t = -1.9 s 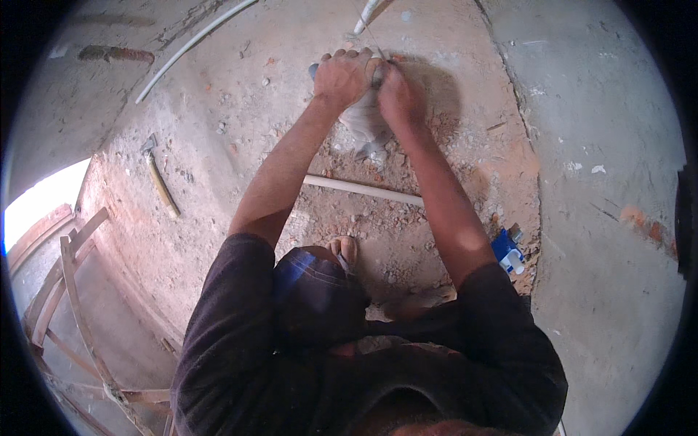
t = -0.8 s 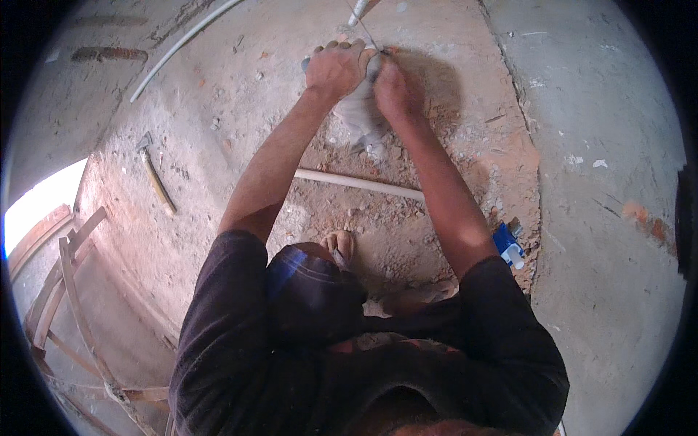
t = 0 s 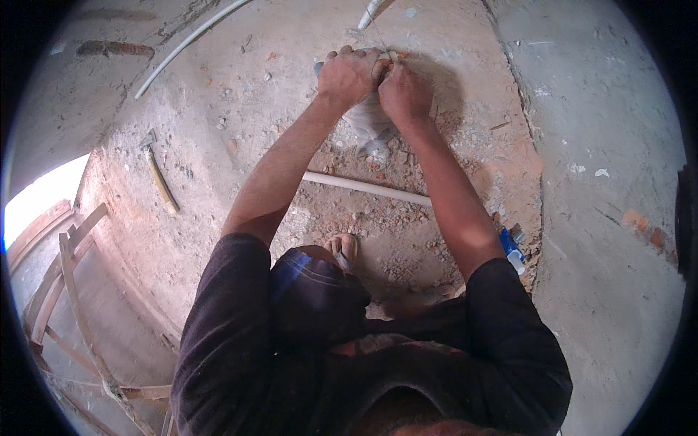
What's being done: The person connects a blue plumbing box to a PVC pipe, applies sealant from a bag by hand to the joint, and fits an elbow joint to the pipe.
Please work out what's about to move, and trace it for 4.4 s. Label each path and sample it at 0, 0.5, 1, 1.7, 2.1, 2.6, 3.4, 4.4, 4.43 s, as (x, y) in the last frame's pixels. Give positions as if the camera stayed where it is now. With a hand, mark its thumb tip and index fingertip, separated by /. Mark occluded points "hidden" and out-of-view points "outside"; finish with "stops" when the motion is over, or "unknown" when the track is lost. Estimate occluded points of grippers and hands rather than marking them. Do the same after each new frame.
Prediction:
hacksaw blade with orange handle: (389, 59) (387, 52) (396, 84) (390, 64) (393, 72) (406, 94) (392, 65) (399, 84) (403, 92)
right hand: (391, 73)/(394, 75) (397, 81)/(400, 80) (399, 102)/(401, 95) (393, 84)/(396, 82) (396, 86)/(397, 86) (407, 106)/(405, 103) (392, 82)/(397, 84) (402, 98)/(403, 101) (403, 98)/(404, 101)

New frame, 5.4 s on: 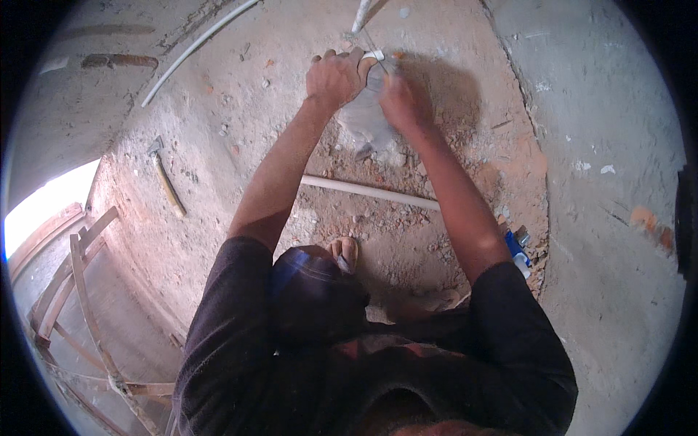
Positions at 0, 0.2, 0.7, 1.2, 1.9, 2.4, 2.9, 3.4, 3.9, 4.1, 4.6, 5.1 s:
hacksaw blade with orange handle: (383, 65) (395, 80) (377, 54) (383, 75) (380, 57) (386, 79) (393, 86) (378, 60) (383, 45) (412, 61) (418, 69) (427, 79)
short white PVC pipe with gray elbow: (348, 61) (351, 59) (351, 60) (347, 62) (353, 60) (346, 61) (349, 59) (347, 59) (346, 60) (347, 59) (383, 97) (467, 156)
left hand: (371, 59)/(354, 57) (376, 57)/(360, 55) (375, 59)/(357, 57) (372, 62)/(354, 61) (373, 59)/(357, 56) (371, 60)/(353, 60) (373, 60)/(357, 55) (374, 58)/(355, 55) (371, 57)/(352, 56) (371, 57)/(352, 57) (402, 99)/(398, 84) (489, 174)/(485, 147)
right hand: (389, 92)/(392, 92) (399, 101)/(404, 99) (387, 80)/(390, 78) (391, 100)/(394, 98) (386, 82)/(387, 80) (393, 94)/(396, 97) (399, 107)/(401, 108) (388, 86)/(392, 83) (387, 77)/(392, 70) (421, 104)/(429, 99) (421, 93)/(409, 102) (510, 161)/(491, 150)

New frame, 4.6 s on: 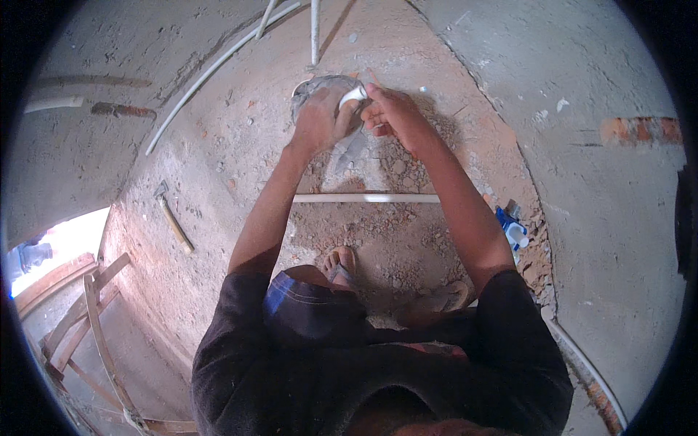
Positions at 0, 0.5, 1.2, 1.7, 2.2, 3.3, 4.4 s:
hacksaw blade with orange handle: (373, 83) (442, 141) stops
short white PVC pipe with gray elbow: (338, 105) (410, 126) (487, 176) (532, 181) (540, 171) (552, 192) (533, 179)
left hand: (353, 102)/(348, 92) (435, 135)/(426, 116) (510, 175)/(496, 179) (542, 195)/(543, 169) (551, 196)/(557, 170) (558, 211)/(566, 191) (539, 199)/(554, 184)
right hand: (368, 94)/(363, 106) (447, 117)/(432, 117) (530, 189)/(533, 166) (566, 204)/(553, 190) (569, 194)/(567, 181) (586, 206)/(577, 187) (555, 199)/(551, 184)

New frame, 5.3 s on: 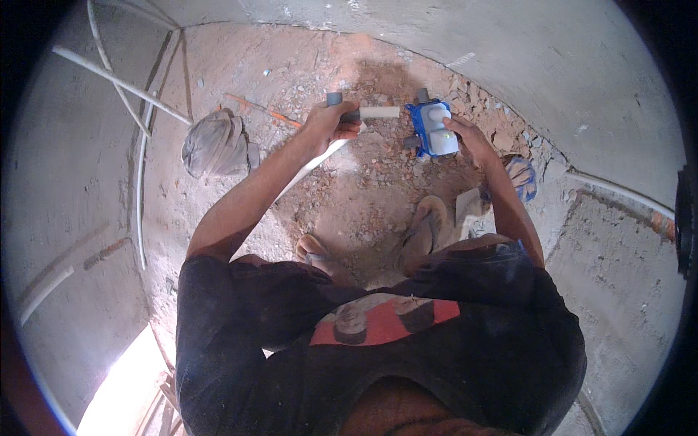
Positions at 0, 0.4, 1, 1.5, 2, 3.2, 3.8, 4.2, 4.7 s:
short white PVC pipe with gray elbow: (363, 112) (365, 129) (356, 120) (350, 103) (352, 98) (348, 76) (342, 71) (340, 68) (408, 26)
blue plumbing box with white cover: (433, 128) (432, 128) (437, 113) (441, 101) (452, 98) (492, 99) (497, 97) (495, 99) (567, 114)
left hand: (354, 103)/(355, 111) (358, 118)/(359, 126) (346, 109)/(350, 115) (339, 91)/(343, 99) (343, 85)/(341, 89) (338, 60)/(340, 68) (326, 55)/(334, 60) (323, 47)/(331, 55) outside
right hand: (447, 117)/(442, 119) (436, 127)/(435, 122) (444, 112)/(440, 111) (449, 95)/(442, 92) (458, 91)/(450, 86) (504, 102)/(489, 76) (511, 105)/(494, 79) (506, 105)/(493, 78) (549, 125)/(552, 97)

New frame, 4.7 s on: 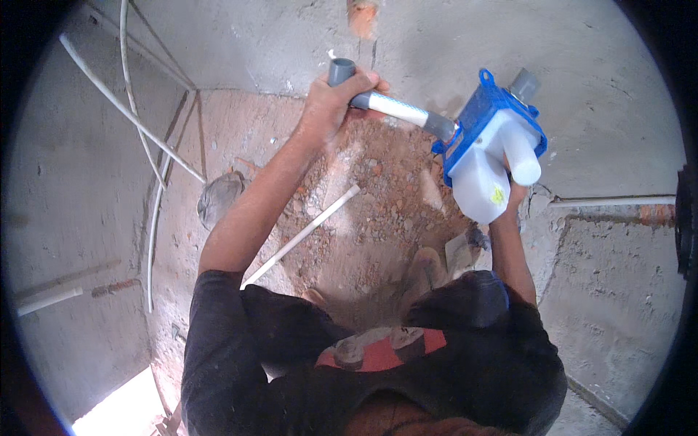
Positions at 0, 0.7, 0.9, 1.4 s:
short white PVC pipe with gray elbow: (374, 101) (511, 116) (540, 133) (550, 125)
blue plumbing box with white cover: (493, 144) (543, 206) (553, 229) (556, 200)
left hand: (371, 76)/(371, 78) (518, 109)/(512, 117) (560, 165)/(555, 172) (562, 143)/(555, 158)
right hand: (503, 158)/(505, 133) (542, 214)/(561, 211) (557, 238)/(577, 241) (554, 193)/(582, 218)

